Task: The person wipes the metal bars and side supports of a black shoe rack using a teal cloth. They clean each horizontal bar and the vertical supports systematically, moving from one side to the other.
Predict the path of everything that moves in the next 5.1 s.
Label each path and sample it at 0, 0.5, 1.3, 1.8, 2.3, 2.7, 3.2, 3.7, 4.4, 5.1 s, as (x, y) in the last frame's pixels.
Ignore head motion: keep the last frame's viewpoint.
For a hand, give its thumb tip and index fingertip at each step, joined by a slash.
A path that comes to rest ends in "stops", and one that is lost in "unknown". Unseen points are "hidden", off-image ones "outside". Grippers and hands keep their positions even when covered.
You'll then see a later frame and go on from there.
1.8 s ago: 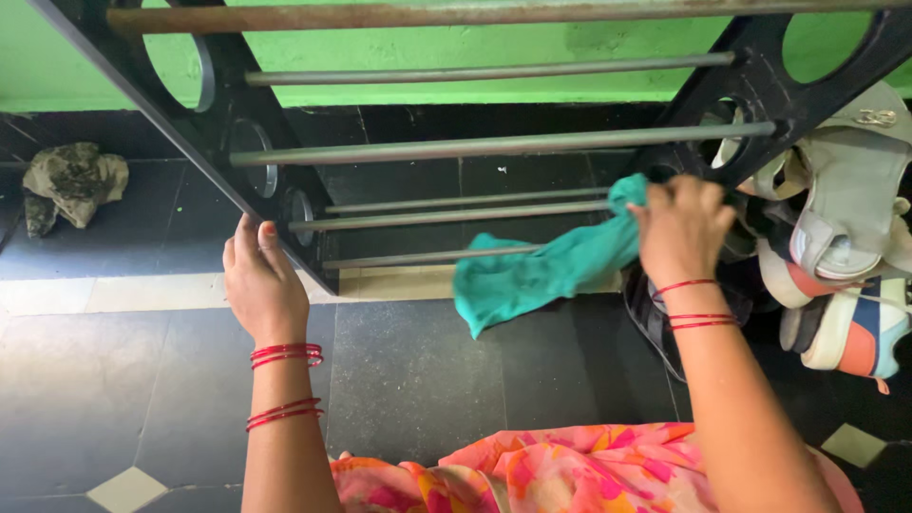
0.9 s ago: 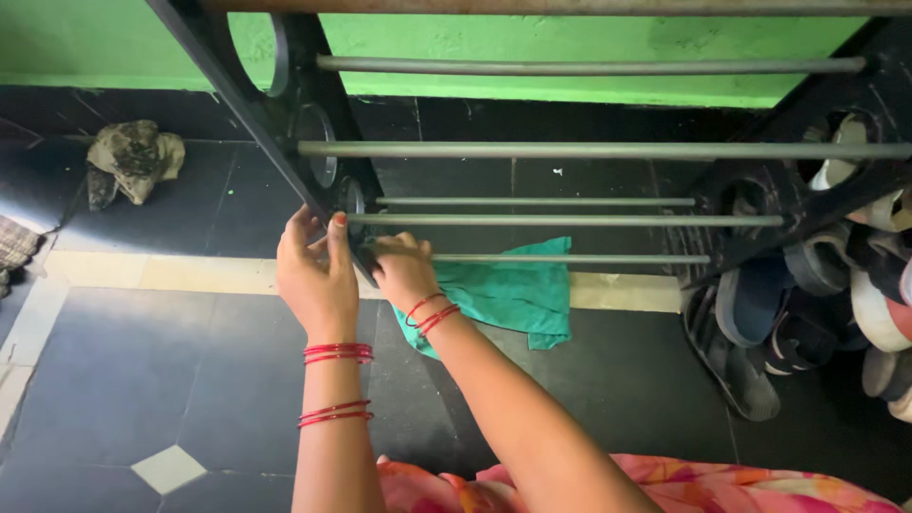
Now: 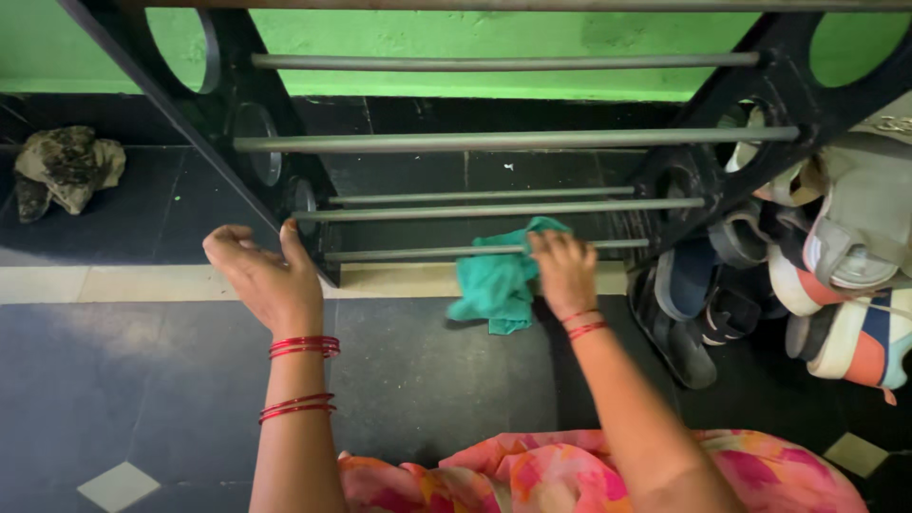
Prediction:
teal cloth: (502, 281) (553, 270) (558, 273) (560, 271) (559, 275) (550, 274) (550, 277) (559, 281) (551, 279) (551, 283)
left hand: (292, 226)/(252, 232) (468, 289)/(452, 207) (461, 290)/(431, 202) (461, 293)/(443, 204) (466, 296)/(445, 202) unknown
right hand: (536, 256)/(534, 234) (581, 256)/(573, 231) (595, 199)/(636, 179) (595, 267)/(609, 255) (611, 256)/(622, 266) (594, 205)/(601, 193) (576, 214)/(590, 210) (578, 231)/(599, 205) (580, 225)/(585, 223) (588, 215)/(590, 219)

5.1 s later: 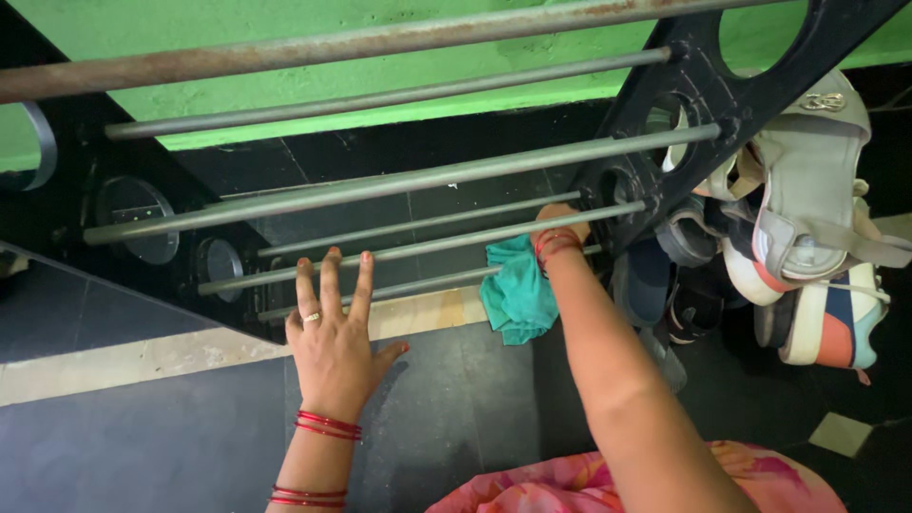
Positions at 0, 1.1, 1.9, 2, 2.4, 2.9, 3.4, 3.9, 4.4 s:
teal cloth: (517, 292) (527, 279) (482, 215) (502, 290) (451, 300) (361, 320) (373, 327) (363, 328) (377, 318)
left hand: (404, 348)/(367, 247) (410, 346)/(369, 248) (413, 357)/(363, 246) (409, 354)/(361, 247) (58, 297)/outside (113, 279)/(92, 248) (143, 281)/(102, 253) (156, 292)/(108, 257) (157, 288)/(106, 256)
right hand: (545, 217)/(549, 220) (561, 208)/(571, 215) (472, 231)/(489, 215) (421, 250)/(433, 229) (338, 280)/(337, 254) (214, 294)/(210, 282) (282, 309)/(265, 289) (225, 265)/(225, 238) (289, 242)/(300, 250)

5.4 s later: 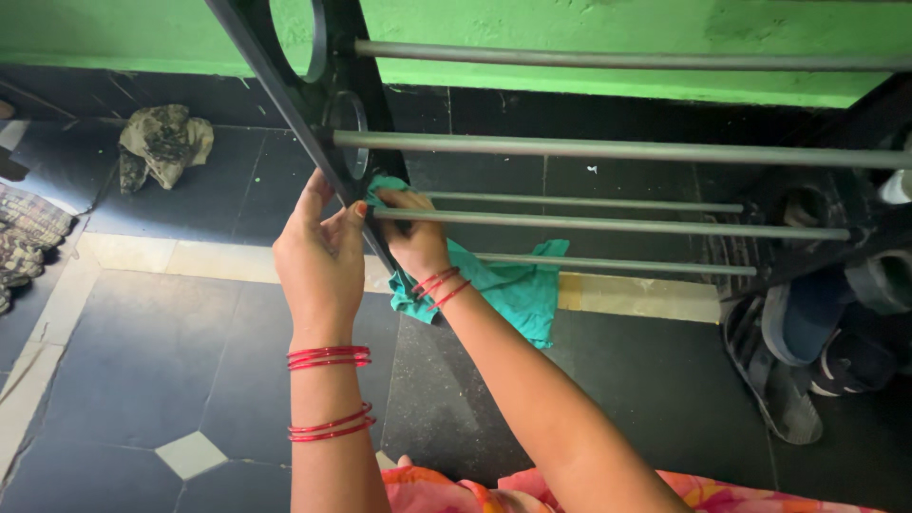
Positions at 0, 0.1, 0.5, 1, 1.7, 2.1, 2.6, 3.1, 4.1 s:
right hand: (381, 212)/(380, 193) (380, 212)/(381, 196) (383, 226)/(377, 215) (413, 253)/(414, 251) (381, 208)/(384, 197) (386, 221)/(390, 218) (409, 254)/(404, 243) (392, 246)/(397, 251) (544, 260)/(558, 252)

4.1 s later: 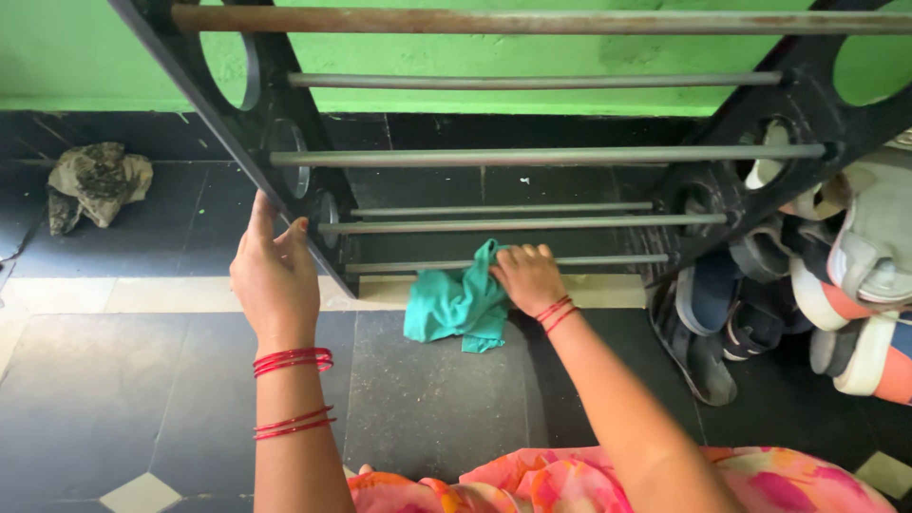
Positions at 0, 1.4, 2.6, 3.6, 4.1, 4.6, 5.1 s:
teal cloth: (459, 302) (540, 278) (401, 306) (430, 303) (481, 290) (546, 282) (582, 292)
left hand: (298, 227)/(267, 187) (450, 254)/(417, 192) (296, 211)/(264, 187) (291, 217)/(260, 180) (294, 217)/(263, 182) (294, 212)/(261, 184) (371, 208)/(318, 185)
right hand: (491, 269)/(504, 260) (590, 256)/(579, 255) (321, 229)/(324, 226) (402, 238)/(410, 217) (503, 233)/(515, 209) (599, 228)/(605, 208) (646, 234)/(677, 204)

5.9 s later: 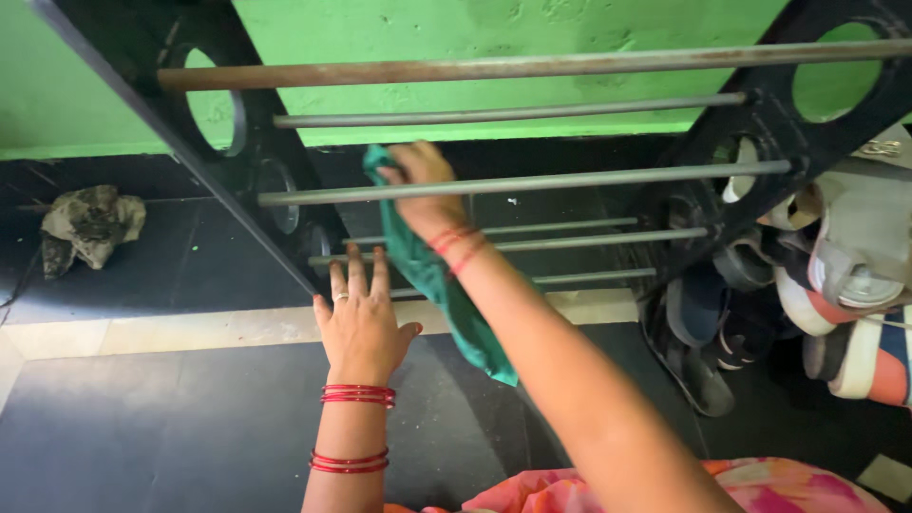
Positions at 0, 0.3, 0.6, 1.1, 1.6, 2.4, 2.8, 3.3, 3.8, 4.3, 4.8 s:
teal cloth: (435, 278) (445, 253) (451, 252) (449, 249) (433, 283) (534, 275) (586, 275) (607, 278) (590, 277) (576, 274) (397, 248)
left hand: (419, 330)/(376, 244) (409, 337)/(382, 260) (409, 344)/(384, 256) (409, 342)/(382, 253) (404, 343)/(380, 244) (402, 342)/(380, 244) (402, 342)/(379, 246) (403, 343)/(378, 248) (405, 346)/(377, 245) (404, 343)/(372, 247) (267, 257)/(217, 223)
right hand: (386, 172)/(390, 160) (323, 204)/(326, 199) (324, 195)/(334, 199) (328, 195)/(330, 188) (375, 199)/(379, 185) (513, 195)/(523, 181) (589, 191)/(601, 178) (642, 181)/(646, 166) (642, 171)/(646, 160) (603, 221)/(607, 205) (432, 220)/(424, 182)

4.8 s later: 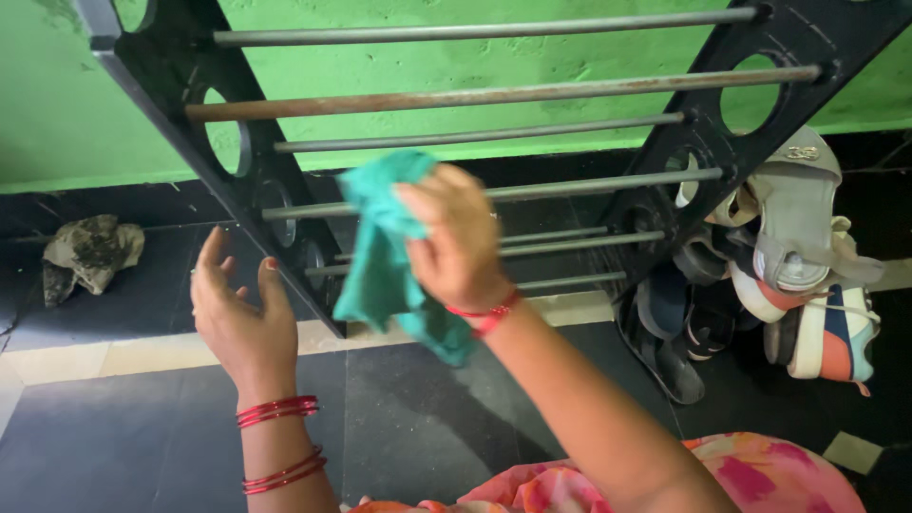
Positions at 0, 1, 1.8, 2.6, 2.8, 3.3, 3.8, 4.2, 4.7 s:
teal cloth: (385, 249) (333, 308) (412, 278) (565, 257) (594, 256) (586, 225) (386, 250) (428, 197) (429, 204)
left hand: (267, 267)/(222, 237) (283, 275)/(228, 227) (307, 273)/(259, 210) (313, 277)/(257, 210) (324, 284)/(258, 218) (410, 282)/(357, 201) (400, 276)/(363, 214) (397, 275)/(371, 220) (391, 276)/(374, 233)
right hand: (416, 224)/(405, 189) (266, 221)/(276, 204) (419, 206)/(410, 184) (614, 196)/(609, 165) (653, 195)/(654, 159) (607, 164)/(597, 133) (278, 154)/(264, 131) (273, 149)/(273, 141) (276, 145)/(259, 133)

